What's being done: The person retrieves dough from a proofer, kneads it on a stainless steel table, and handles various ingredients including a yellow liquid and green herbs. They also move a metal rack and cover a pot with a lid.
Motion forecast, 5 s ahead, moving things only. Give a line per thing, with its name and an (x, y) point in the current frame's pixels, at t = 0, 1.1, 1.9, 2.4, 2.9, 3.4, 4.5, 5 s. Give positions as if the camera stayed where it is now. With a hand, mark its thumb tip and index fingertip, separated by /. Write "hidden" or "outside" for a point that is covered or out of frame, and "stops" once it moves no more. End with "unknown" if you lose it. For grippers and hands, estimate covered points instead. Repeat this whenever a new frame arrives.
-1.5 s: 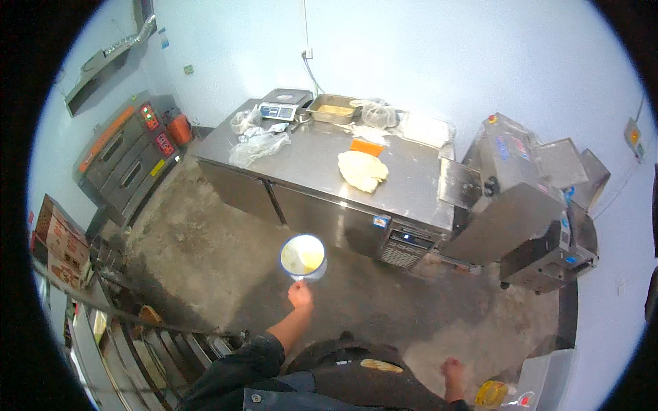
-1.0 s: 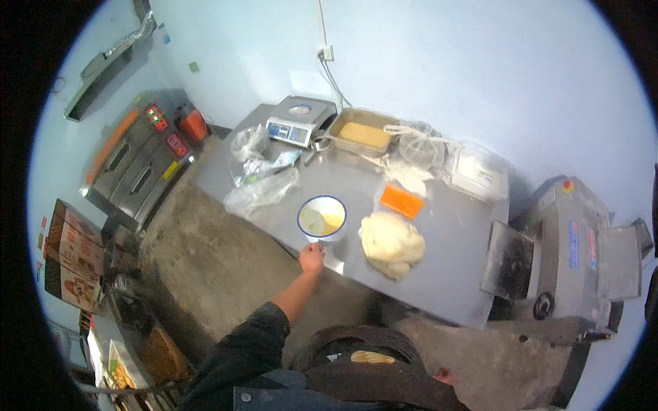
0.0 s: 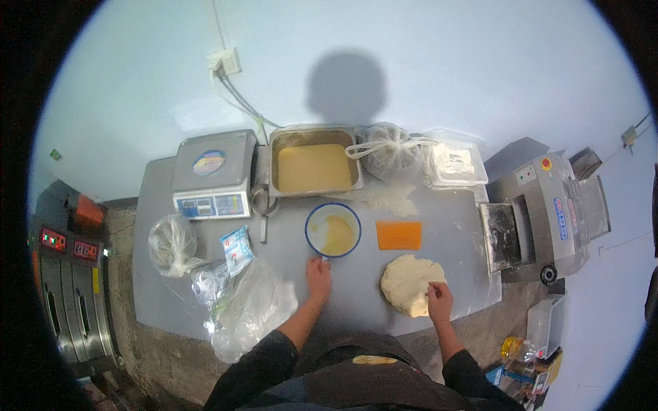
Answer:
white enamel mug with blue rim: (333, 230) (296, 252) (282, 220) (278, 160) (285, 157) (277, 161) stops
rectangular metal pan of yellow paste: (315, 163) (315, 163) (346, 162) (349, 162) (349, 163) (346, 158) stops
small blue and white packet: (236, 250) (236, 250) (236, 250) (236, 250) (236, 250) (236, 250) (231, 241) (262, 219)
silver foil pouch: (210, 283) (210, 283) (210, 283) (210, 283) (210, 283) (210, 283) (204, 281) (203, 246)
left hand: (324, 260)/(325, 262) (292, 291)/(295, 293) (277, 259)/(282, 263) (275, 197)/(280, 200) (286, 183)/(291, 186) (281, 194)/(279, 197) (201, 289)/(200, 288) (203, 256)/(200, 253)
right hand: (431, 288)/(431, 284) (362, 183)/(361, 189) (386, 178)/(389, 182) (387, 176)/(391, 180) (391, 180)/(392, 185) (396, 186)/(399, 185) (245, 235)/(250, 234) (270, 221)/(273, 219)

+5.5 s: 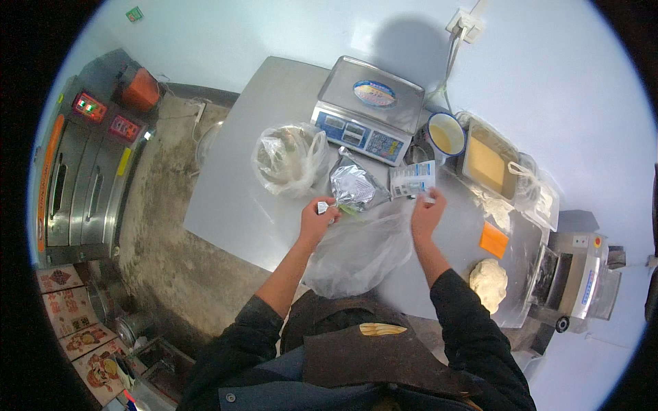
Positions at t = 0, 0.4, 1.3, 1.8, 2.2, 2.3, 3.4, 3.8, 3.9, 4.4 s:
silver foil pouch: (355, 185) (365, 193) (368, 202) stops
clear plastic bag with handles: (290, 159) (290, 159) (297, 179) (291, 183) (306, 192) (299, 189) (298, 173) (307, 147) (304, 152) (287, 187)
steel bowl of green herbs: (287, 158) (287, 158) (287, 158) (287, 158) (287, 158) (287, 158) (294, 156) (300, 161) (297, 169) (280, 200)
left hand: (339, 206)/(339, 200) (348, 208)/(348, 207) (306, 200)/(302, 201) (292, 198)/(293, 190) (268, 186)/(263, 187) (259, 186)/(251, 186) (269, 194)/(260, 173) (284, 130)/(289, 140) (282, 135)/(288, 146) (260, 173)/(270, 180)
right hand: (420, 200)/(432, 191) (361, 213)/(365, 209) (319, 199)/(324, 190) (307, 199)/(312, 195) (342, 190)/(347, 191) (336, 190)/(344, 190) (313, 187)/(323, 167) (331, 141)/(324, 147) (331, 151)/(322, 158) (312, 184)/(309, 194)

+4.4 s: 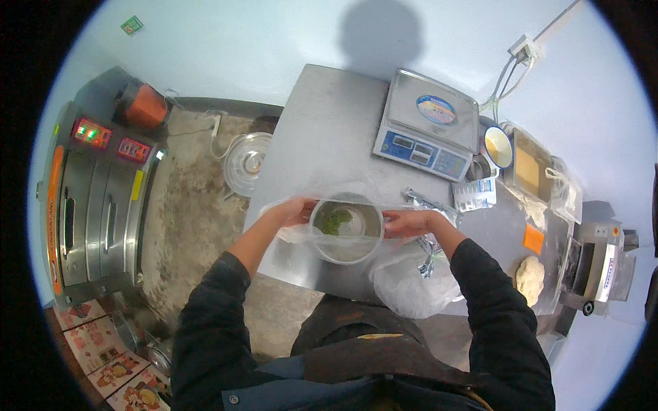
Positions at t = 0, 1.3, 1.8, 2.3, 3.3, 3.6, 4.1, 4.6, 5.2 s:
clear plastic bag with handles: (347, 210) (330, 245) (278, 256) hidden hidden hidden hidden hidden (237, 320)
steel bowl of green herbs: (347, 227) (368, 208) hidden hidden hidden hidden hidden hidden (240, 323)
small steel pot lid: hidden (159, 353) (159, 353) (159, 353) (159, 354) (161, 358) (154, 360) (159, 334) (236, 374)
left hand: (320, 200)/(328, 204) (357, 271)/(343, 248) (239, 303)/(232, 294) (186, 367)/(187, 367) (162, 357)/(166, 356) (164, 361)/(167, 360) (159, 362)/(158, 359) (162, 332)/(163, 330) (235, 371)/(233, 369)
right hand: (387, 212)/(377, 219) (398, 224)/(400, 218) (328, 207)/(335, 193) (160, 310)/(161, 308) (161, 323)/(163, 323) (163, 321)/(165, 321) (160, 308)/(164, 305) (145, 277)/(146, 274) (199, 372)/(197, 370)

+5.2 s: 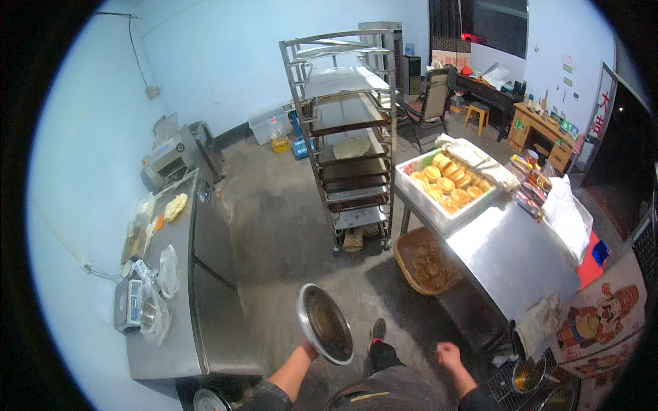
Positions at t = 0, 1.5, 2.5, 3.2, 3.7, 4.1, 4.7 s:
small steel pot lid: (326, 324) (284, 221) (393, 333) (435, 386) outside outside outside
large steel pot lid: hidden (405, 4) outside outside outside stops
left hand: (334, 326)/(340, 330) (285, 223)/(288, 227) (389, 329)/(383, 332) (431, 378)/(426, 383) outside outside outside
right hand: (438, 347)/(438, 350) outside outside outside outside (509, 406)/(504, 409) (506, 396)/(497, 395)

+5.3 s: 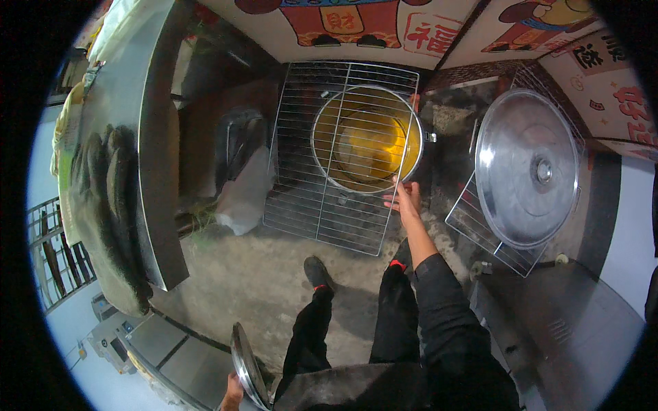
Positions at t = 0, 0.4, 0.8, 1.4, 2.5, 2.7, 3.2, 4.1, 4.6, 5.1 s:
small steel pot lid: (250, 367) (245, 352) (219, 309) (231, 280) (287, 359) (287, 371) (289, 370) (258, 336) (239, 342) (233, 338)
small steel pot of oil: (367, 140) (368, 143) (369, 184) (367, 294) (312, 392) (309, 390) (305, 395) stops
metal wire rack: (342, 157) (329, 152) (331, 175) (343, 263) (309, 364) (307, 361) (300, 367) outside outside outside
left hand: (242, 369)/(248, 369) (231, 355)/(235, 353) (208, 310)/(213, 310) (217, 267)/(219, 270) (284, 346)/(281, 343) (285, 359)/(281, 356) (286, 359)/(286, 356) (255, 318)/(258, 317) (239, 323)/(239, 322) (224, 320)/(222, 317)
right hand: (395, 179)/(399, 183) (387, 180)/(383, 183) (383, 219)/(381, 218) (363, 313)/(358, 310) (291, 385)/(290, 382) (289, 385)/(286, 380) (282, 391)/(281, 384) outside outside outside

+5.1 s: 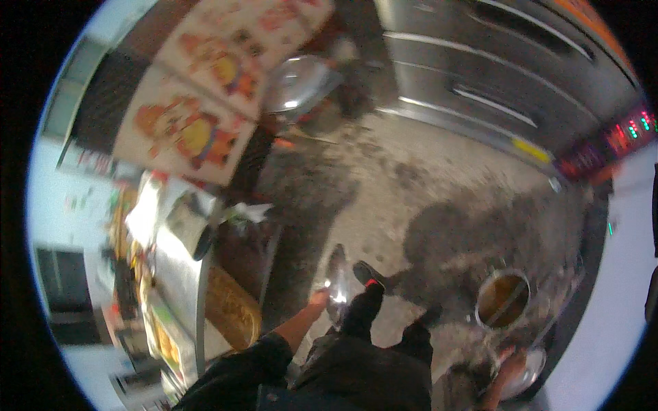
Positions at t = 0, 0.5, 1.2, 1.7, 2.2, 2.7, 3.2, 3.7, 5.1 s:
small steel pot lid: (337, 286) (291, 268) (270, 221) (278, 196) (281, 191) (285, 92) (295, 85) (295, 85) hidden
metal wire rack: (543, 319) (397, 204) (299, 155) (312, 148) (320, 153) (320, 153) (320, 153) (320, 153) hidden
left hand: (326, 289)/(329, 297) (297, 282)/(299, 280) (280, 237)/(281, 233) (285, 210)/(285, 209) (281, 205)/(284, 209) (290, 96)/(288, 104) (292, 111)/(283, 106) (302, 221)/(299, 221) (503, 366)/(507, 354)
right hand: (514, 350)/(512, 348) (428, 233)/(432, 232) (303, 150)/(305, 149) (329, 134)/(330, 132) (331, 131)/(332, 121) (390, 202)/(397, 200) (386, 261)/(387, 263) (352, 347)/(358, 346) outside

